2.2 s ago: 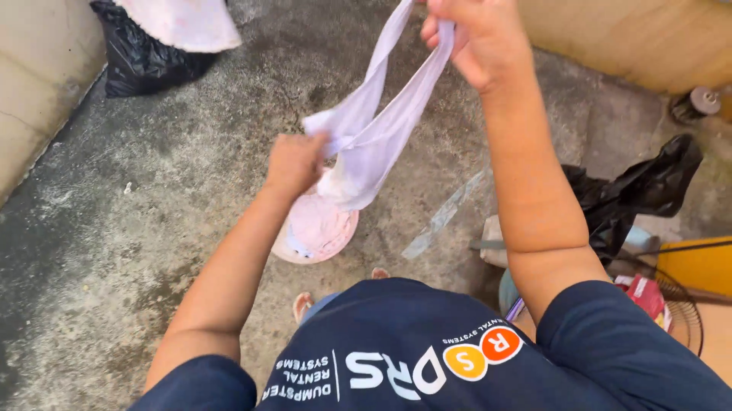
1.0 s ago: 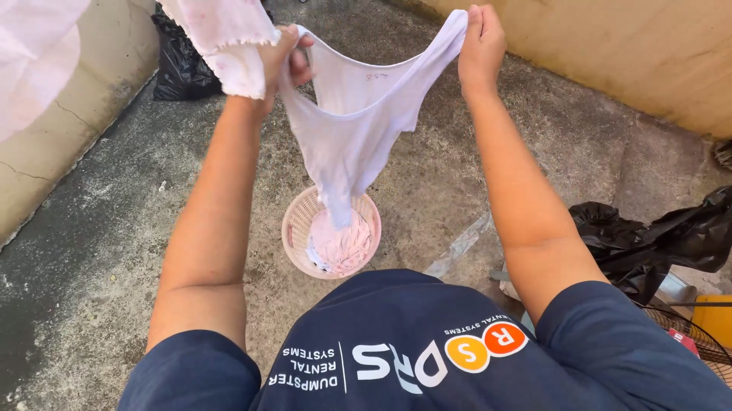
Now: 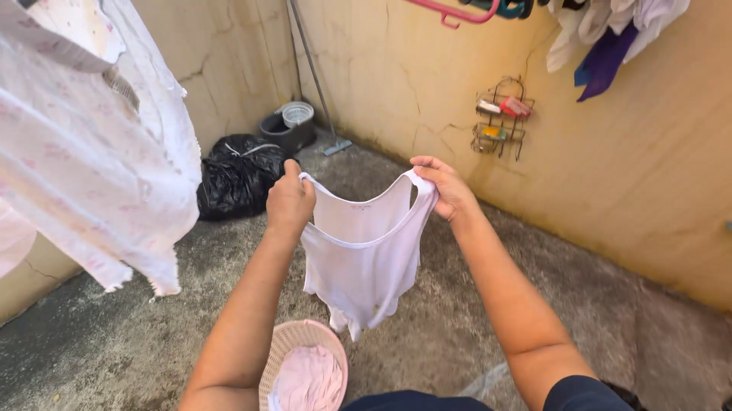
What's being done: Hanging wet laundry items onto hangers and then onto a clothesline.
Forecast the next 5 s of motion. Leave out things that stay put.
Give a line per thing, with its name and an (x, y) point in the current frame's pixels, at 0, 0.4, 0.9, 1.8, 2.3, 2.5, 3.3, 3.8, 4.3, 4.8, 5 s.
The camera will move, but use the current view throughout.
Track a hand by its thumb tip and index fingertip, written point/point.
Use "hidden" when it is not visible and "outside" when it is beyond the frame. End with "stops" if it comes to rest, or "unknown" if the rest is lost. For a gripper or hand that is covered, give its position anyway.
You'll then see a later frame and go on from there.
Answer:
white tank top: (364, 260) (393, 209) (391, 186) (385, 138) (378, 141) (384, 185) (336, 269) outside outside outside hidden
thick black plastic hanger: hidden outside outside outside outside (386, 36) (275, 195) outside hidden hidden hidden
left hand: (308, 180)/(302, 179) (318, 113)/(331, 114) (327, 56)/(332, 52) outside (217, 22)/(228, 5) (277, 51)/(273, 17) (198, 276)/(173, 262) outside unknown
right hand: (416, 171)/(412, 162) (451, 104)/(447, 90) (456, 54)/(451, 39) outside outside (456, 19)/(453, 6) (359, 133)/(379, 104) (128, 291)/(120, 294) unknown

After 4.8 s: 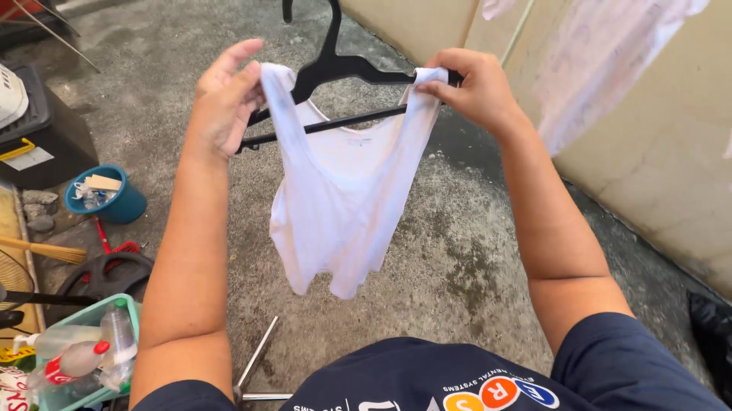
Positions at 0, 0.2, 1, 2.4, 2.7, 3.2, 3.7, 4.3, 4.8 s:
white tank top: (340, 200) (345, 156) (309, 34) outside outside outside outside outside hidden
thick black plastic hanger: (337, 86) (338, 41) outside outside outside outside outside hidden hidden
left hand: (258, 69)/(258, 44) (250, 39)/(236, 23) outside outside outside outside outside outside (376, 145)/(383, 149)
right hand: (422, 87)/(431, 74) (419, 46)/(422, 36) outside outside outside outside outside outside (340, 140)/(346, 142)

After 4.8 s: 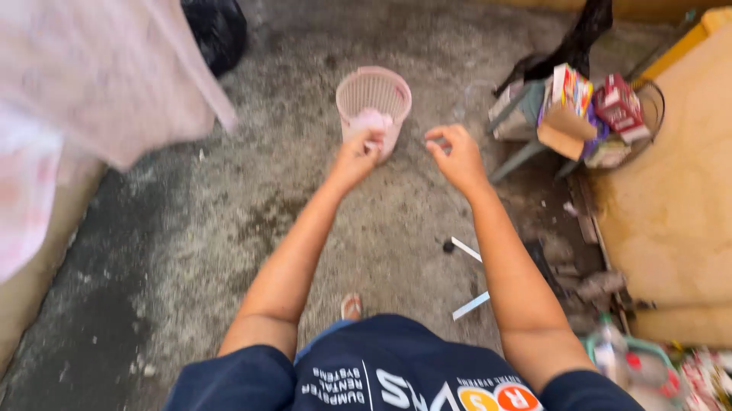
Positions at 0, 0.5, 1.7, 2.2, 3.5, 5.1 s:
pink floral T-shirt: (371, 123) (371, 123) (363, 140) (370, 114) outside outside
left hand: (380, 140)/(383, 126) (372, 61)/(375, 53) (372, 141)/(373, 136) (378, 98)/(376, 95) outside outside
right hand: (430, 140)/(430, 129) (424, 47)/(423, 42) (378, 152)/(374, 155) (375, 111)/(374, 108) outside outside

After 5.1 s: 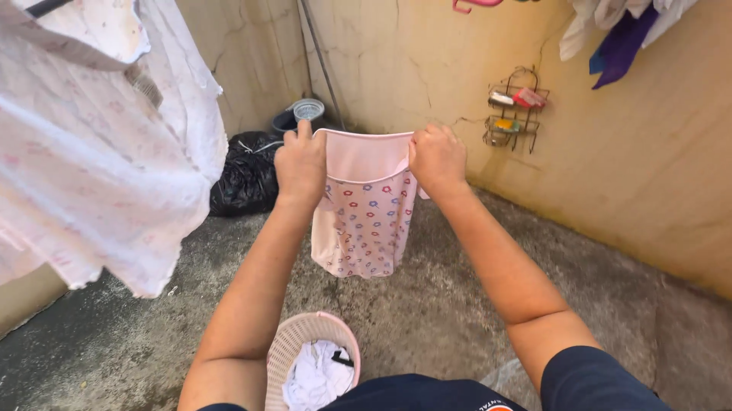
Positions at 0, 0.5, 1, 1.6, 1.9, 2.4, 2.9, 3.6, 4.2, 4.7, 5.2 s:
pink floral T-shirt: (364, 211) (348, 213) (353, 190) (321, 164) (309, 154) (297, 198) (314, 166) (312, 239) outside outside outside
thin black plastic hanger: hidden hidden outside (449, 33) (374, 38) (297, 66) (248, 72) (261, 155) outside hidden hidden
left hand: (315, 151)/(317, 141) (340, 150)/(341, 143) (331, 88)/(335, 83) (295, 49)/(301, 34) (295, 46)/(304, 30) (228, 64)/(206, 60) (182, 106)/(162, 111) (206, 184)/(196, 170) outside unknown

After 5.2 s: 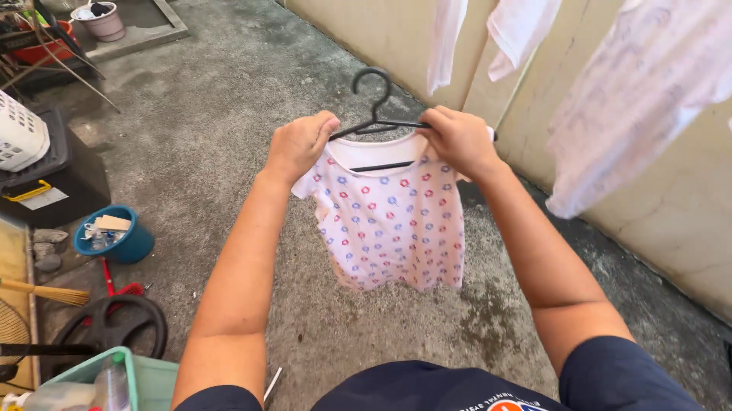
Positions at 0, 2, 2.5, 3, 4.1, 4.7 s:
pink floral T-shirt: (391, 217) outside outside outside hidden hidden
thin black plastic hanger: (375, 137) outside outside hidden hidden hidden
left hand: (340, 124)/(332, 127) outside outside outside (337, 223)/(348, 230) outside

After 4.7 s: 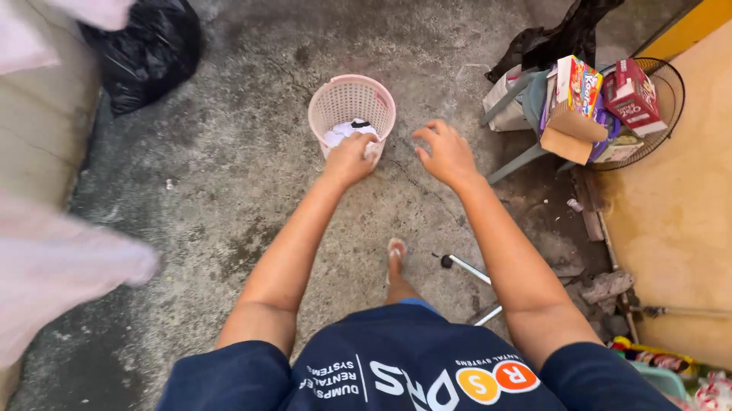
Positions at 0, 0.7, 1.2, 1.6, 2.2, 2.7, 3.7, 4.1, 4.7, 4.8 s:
white garment with dark green trim: (352, 131) (352, 131) (352, 131) (360, 147) (369, 102) outside (398, 22) outside (424, 11) (417, 25)
left hand: (373, 157)/(375, 141) (358, 84)/(359, 76) (353, 131)/(356, 127) (357, 159)/(357, 159) (370, 122)/(352, 100) (360, 16)/(359, 3) outside outside outside outside
right hand: (416, 153)/(415, 138) (397, 73)/(391, 66) (377, 120)/(370, 118) (370, 139)/(370, 140) (363, 77)/(364, 84) outside (400, 4)/outside outside (417, 2)/outside outside

